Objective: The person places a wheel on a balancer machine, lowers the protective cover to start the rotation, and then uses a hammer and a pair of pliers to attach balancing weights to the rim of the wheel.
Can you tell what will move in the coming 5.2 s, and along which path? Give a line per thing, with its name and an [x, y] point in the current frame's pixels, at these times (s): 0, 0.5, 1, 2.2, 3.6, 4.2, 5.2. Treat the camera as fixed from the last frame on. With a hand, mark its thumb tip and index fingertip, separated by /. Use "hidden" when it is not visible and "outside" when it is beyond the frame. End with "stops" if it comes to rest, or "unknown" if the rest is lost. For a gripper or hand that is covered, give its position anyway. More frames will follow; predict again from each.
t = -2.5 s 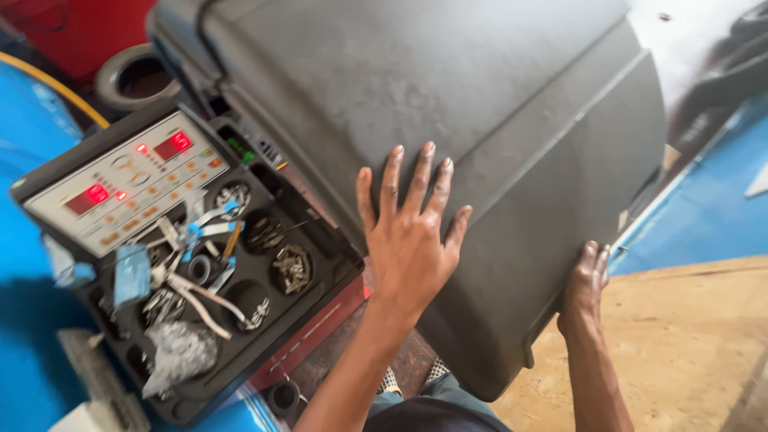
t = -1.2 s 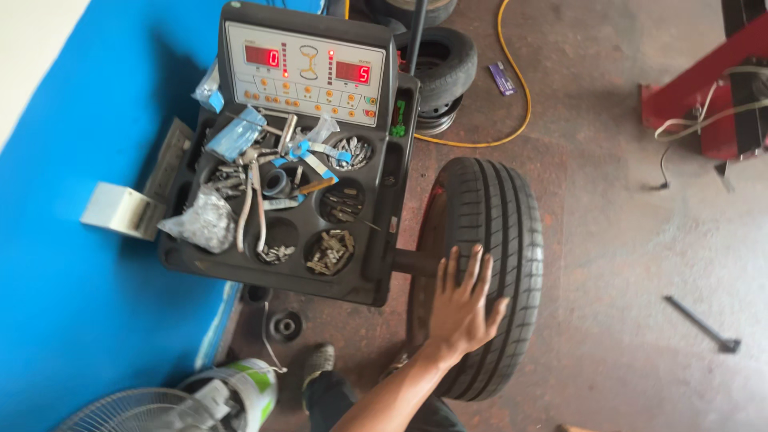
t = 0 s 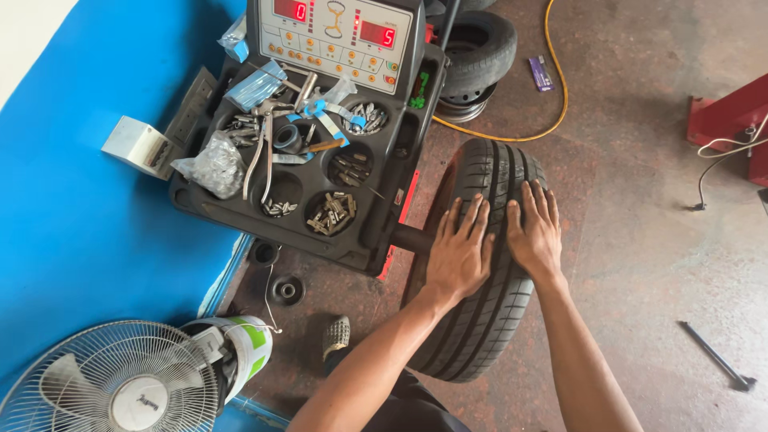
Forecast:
metal wheel weight hammer pliers: [260, 150] [260, 150] [260, 150] [260, 150] [270, 145] [382, 153] [354, 180]
small metal wheel weight: hidden hidden hidden hidden [218, 100] [255, 114] [342, 172]
left hand: [490, 238]/[484, 201] [489, 233]/[475, 202] [483, 246]/[468, 206] [213, 164]/[213, 160] [219, 100]/[219, 97] [248, 111]/[260, 104] [333, 172]/[347, 166]
right hand: [512, 206]/[527, 184] [509, 208]/[533, 187] [506, 206]/[534, 188] [287, 204]/[300, 168] [269, 183]/[284, 174] [353, 153]/[366, 156] [333, 209]/[347, 187]

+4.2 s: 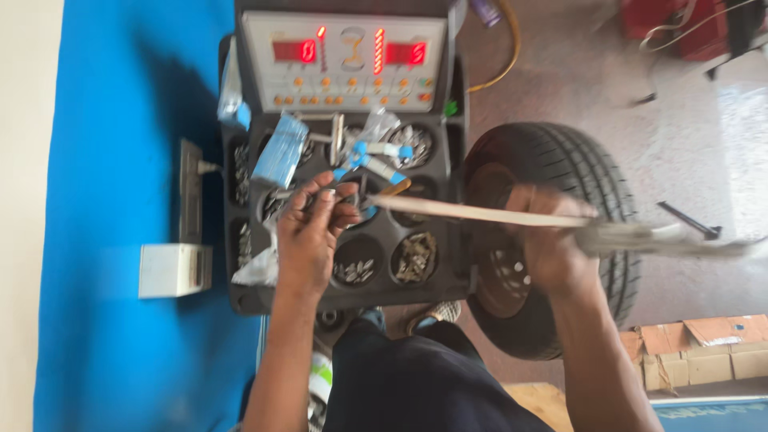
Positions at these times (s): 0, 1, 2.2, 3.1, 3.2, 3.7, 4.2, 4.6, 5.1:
metal wheel weight hammer pliers: [588, 230] [496, 239] [462, 238] [457, 249] [453, 247] [443, 239] [441, 230] [446, 234] [461, 241]
small metal wheel weight: [332, 196] [482, 236] [463, 243] [458, 252] [453, 246] hidden hidden hidden [462, 249]
left hand: [327, 197]/[331, 182] [476, 242]/[481, 227] [458, 248]/[465, 232] [450, 254]/[448, 230] [448, 249]/[444, 221] [436, 237]/[435, 212] [460, 267]/[468, 276] [469, 266]/[470, 281] [450, 249]/[463, 239]
right hand: [518, 226]/[532, 223] [479, 274]/[471, 242] [461, 284]/[447, 249] [460, 299]/[439, 262] [459, 296]/[438, 260] [446, 308]/[422, 271] [429, 318]/[414, 318] [425, 312]/[414, 315] [454, 316]/[427, 322]

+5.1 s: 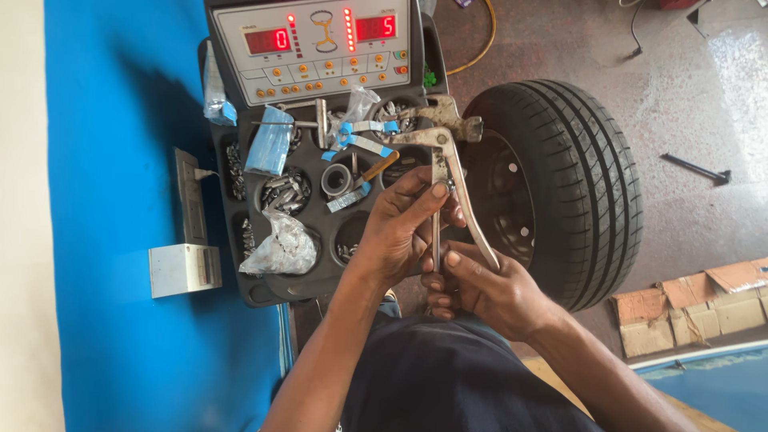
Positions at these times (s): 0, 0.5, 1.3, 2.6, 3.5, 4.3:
metal wheel weight hammer pliers: [448, 175] [473, 191] [712, 211] [589, 214] [583, 208] [590, 203]
small metal wheel weight: [451, 186] [532, 184] [623, 181] [564, 188] [559, 184] hidden
left hand: [439, 187]/[451, 178] [467, 199]/[475, 192] [622, 181]/[623, 179] [558, 188]/[553, 188] [556, 186]/[553, 179] [578, 150]/[574, 143]
right hand: [454, 255]/[430, 267] [476, 268]/[439, 266] [690, 271]/[698, 235] [624, 229]/[596, 220] [620, 231]/[601, 215] [623, 227]/[610, 206]

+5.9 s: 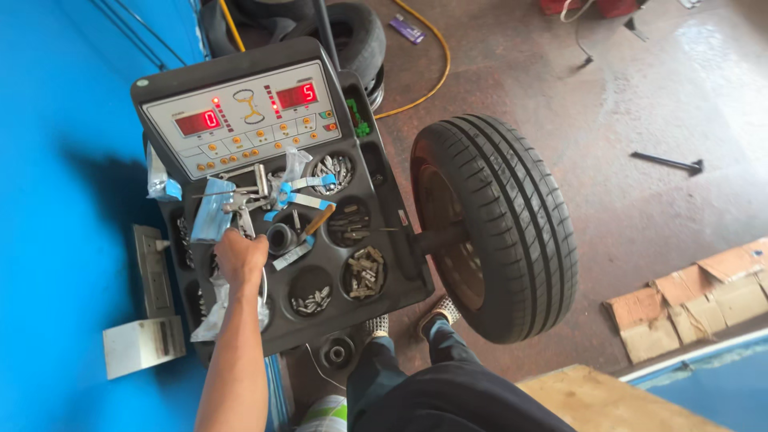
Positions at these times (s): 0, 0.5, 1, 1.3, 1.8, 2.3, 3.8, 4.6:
dark gray protective wheel cover: hidden outside [653, 243] [683, 299] [679, 349] stops
left hand: [260, 234]/[244, 237] [377, 65]/[360, 51] unknown

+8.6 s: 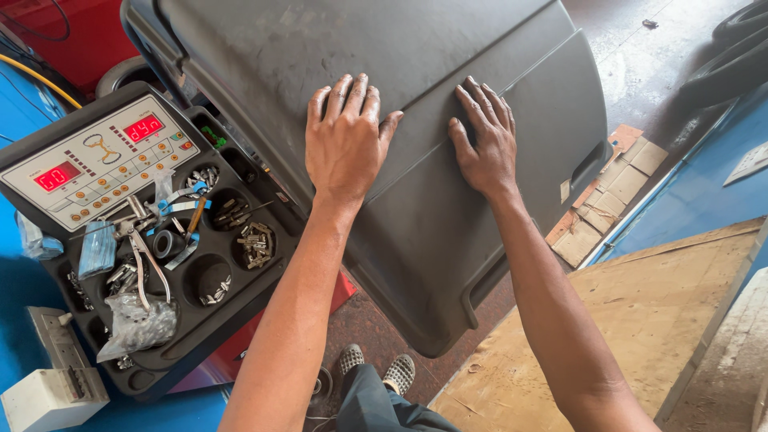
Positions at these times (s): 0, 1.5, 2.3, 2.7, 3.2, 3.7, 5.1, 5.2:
dark gray protective wheel cover: [383, 128] [383, 128] [383, 128] [383, 128] [383, 128] [383, 128] [383, 128] [364, 124]
left hand: [397, 113]/[371, 89] [398, 114]/[372, 89] [397, 114]/[372, 89] [397, 114]/[372, 89] [397, 114]/[371, 89] [398, 113]/[373, 78] [447, 204]/[436, 141] [448, 207]/[439, 143]

